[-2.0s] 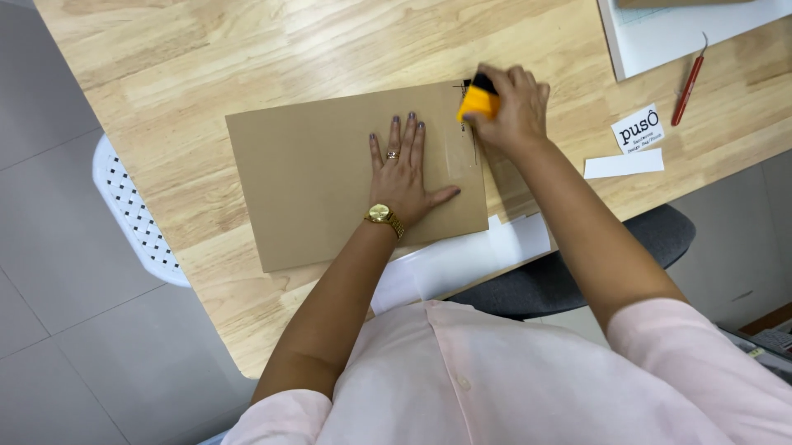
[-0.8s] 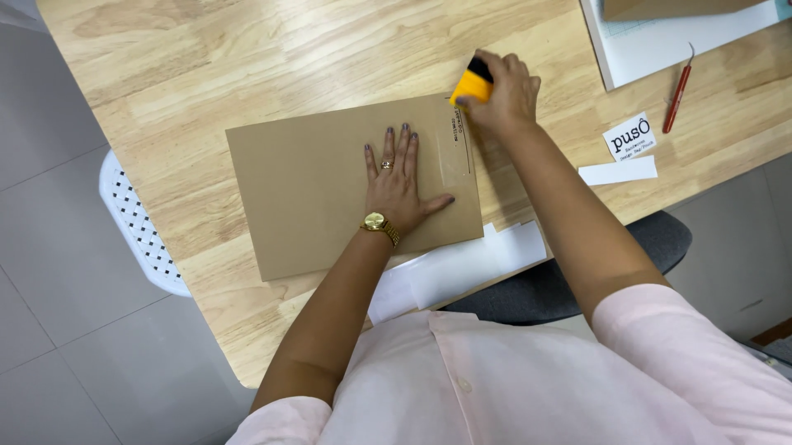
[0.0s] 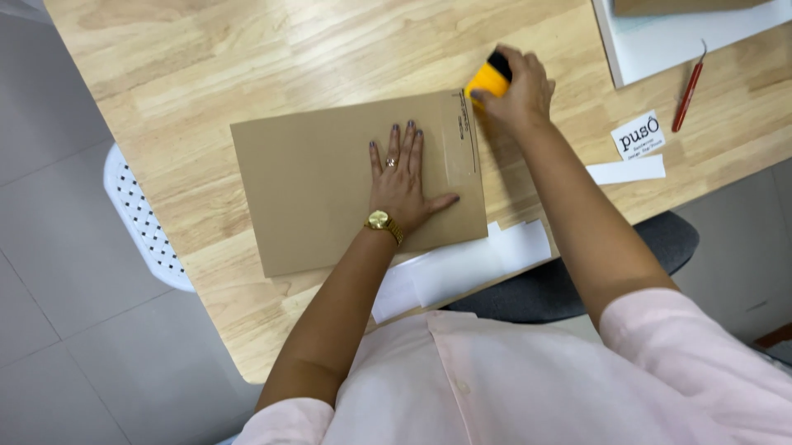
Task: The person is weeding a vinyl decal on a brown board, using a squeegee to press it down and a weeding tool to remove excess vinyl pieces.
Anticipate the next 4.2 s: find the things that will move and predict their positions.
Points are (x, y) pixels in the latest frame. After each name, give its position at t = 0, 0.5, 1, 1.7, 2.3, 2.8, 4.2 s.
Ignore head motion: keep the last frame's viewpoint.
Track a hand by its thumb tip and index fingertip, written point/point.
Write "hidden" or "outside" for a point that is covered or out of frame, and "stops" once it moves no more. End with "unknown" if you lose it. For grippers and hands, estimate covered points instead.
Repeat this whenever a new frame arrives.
yellow and black squeegee: (490, 78) (501, 149) (498, 137) (488, 116) (481, 97) (479, 83) (495, 147)
right hand: (474, 90)/(500, 46) (487, 158)/(499, 110) (486, 154)/(500, 110) (474, 129)/(490, 78) (469, 117)/(481, 66) (461, 96)/(484, 44) (482, 158)/(496, 111)

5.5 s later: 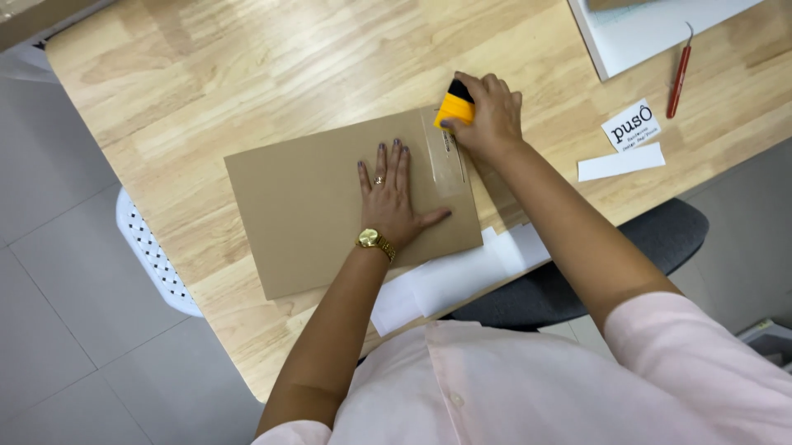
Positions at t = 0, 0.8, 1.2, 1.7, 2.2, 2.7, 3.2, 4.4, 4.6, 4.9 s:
yellow and black squeegee: (457, 106) (515, 106) stops
clear transfer tape: (445, 157) (445, 157) (445, 152) (444, 151) (445, 152) (445, 154) (445, 156) (449, 166) (451, 168) (454, 174)
right hand: (443, 119)/(457, 70) (456, 95)/(449, 89) (461, 105)/(450, 100) (459, 108)/(450, 109) (458, 115)/(451, 118) (457, 127)/(451, 131) (460, 141)/(454, 145) (475, 176)/(469, 180) (478, 184)/(472, 187) (482, 191)/(475, 195)

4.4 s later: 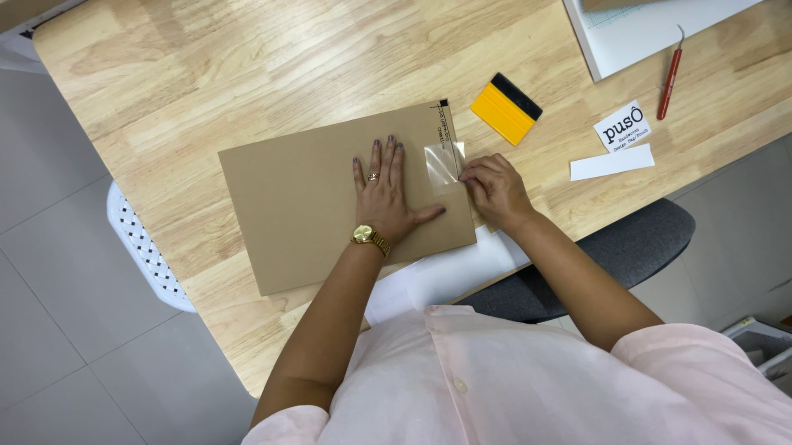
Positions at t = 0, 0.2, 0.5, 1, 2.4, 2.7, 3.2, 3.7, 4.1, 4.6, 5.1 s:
red weeding tool: (671, 80) (671, 80) (671, 80) (671, 80) (671, 80) (671, 80) (671, 80) (671, 80) (676, 64) (554, 137) (486, 172)
clear transfer tape: (444, 166) (445, 168) (448, 174) (455, 182) (649, 231) (741, 178) (724, 177) hidden hidden hidden hidden
right hand: (469, 177)/(463, 180) (472, 184)/(466, 187) (476, 191)/(469, 195) (485, 203)/(479, 207) (660, 190)/(673, 173) (740, 169)/(753, 149) (713, 151)/(749, 145) (786, 162)/outside (674, 78)/(695, 74) (568, 141)/(555, 134) (495, 178)/(485, 162)

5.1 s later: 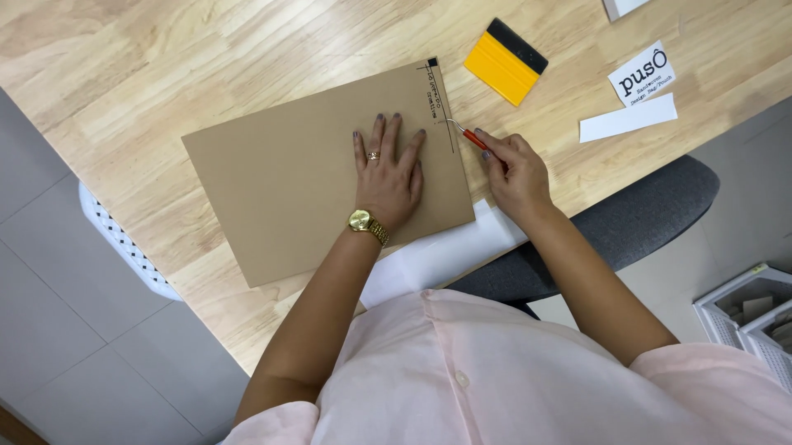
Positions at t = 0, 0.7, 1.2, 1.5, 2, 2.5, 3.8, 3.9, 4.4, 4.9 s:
red weeding tool: (480, 143) (478, 146) (475, 147) (473, 148) (472, 148) (475, 146) (521, 155) (522, 157) (460, 123) (463, 130)
left hand: (416, 163)/(424, 133) (417, 163)/(424, 132) (416, 164)/(423, 133) (416, 164)/(420, 131) (419, 161)/(425, 124) (419, 161)/(424, 125) (420, 161)/(409, 160) (406, 132)/(386, 108) (390, 112)/(347, 70) (388, 112)/(345, 71)
right hand: (491, 150)/(478, 131) (486, 153)/(474, 132) (484, 153)/(472, 133) (480, 156)/(470, 135) (482, 156)/(472, 136) (483, 155)/(472, 134) (514, 160)/(513, 135) (498, 150)/(510, 138) (434, 118)/(451, 117) (438, 119)/(453, 117)

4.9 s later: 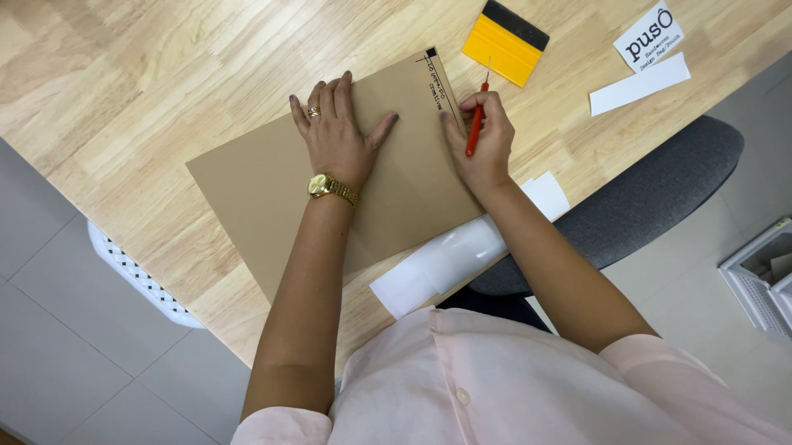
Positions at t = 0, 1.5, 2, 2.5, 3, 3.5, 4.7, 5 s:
brown board: (345, 178) (190, 192) (450, 150) (438, 155) stops
red weeding tool: (476, 120) (360, 83) (472, 71) (374, 200) (360, 189) (412, 97) (399, 207) (397, 215)
left hand: (395, 112)/(346, 75) (9, 161)/(31, 176) (378, 241)/(399, 244) (397, 259)/(383, 236) (399, 261)/(385, 238) (374, 236)/(349, 237) (368, 237)/(333, 219) (366, 238)/(332, 222)
right hand: (448, 112)/(464, 108) (308, 102)/(342, 60) (433, 94)/(462, 72) (372, 213)/(370, 205) (363, 215)/(340, 175) (404, 82)/(373, 70) (358, 197)/(357, 196) (359, 199)/(357, 199)

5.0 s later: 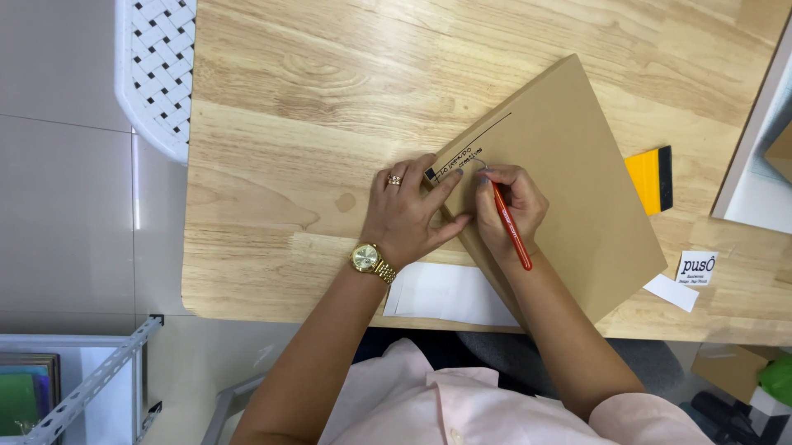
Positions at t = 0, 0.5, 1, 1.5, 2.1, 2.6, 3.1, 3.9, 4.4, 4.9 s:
red weeding tool: (509, 222) (509, 222) (508, 224) (515, 222) (516, 244) (511, 224) stops
left hand: (469, 215)/(459, 172) (467, 215)/(460, 172) (468, 215)/(459, 172) (468, 215)/(459, 172) (450, 185)/(445, 190) (451, 191)/(429, 177) stops
right hand: (487, 177)/(487, 177) (485, 177)/(486, 177) (483, 179)/(484, 177) (489, 176)/(491, 176) (478, 198)/(482, 198) (485, 178)/(487, 177) stops

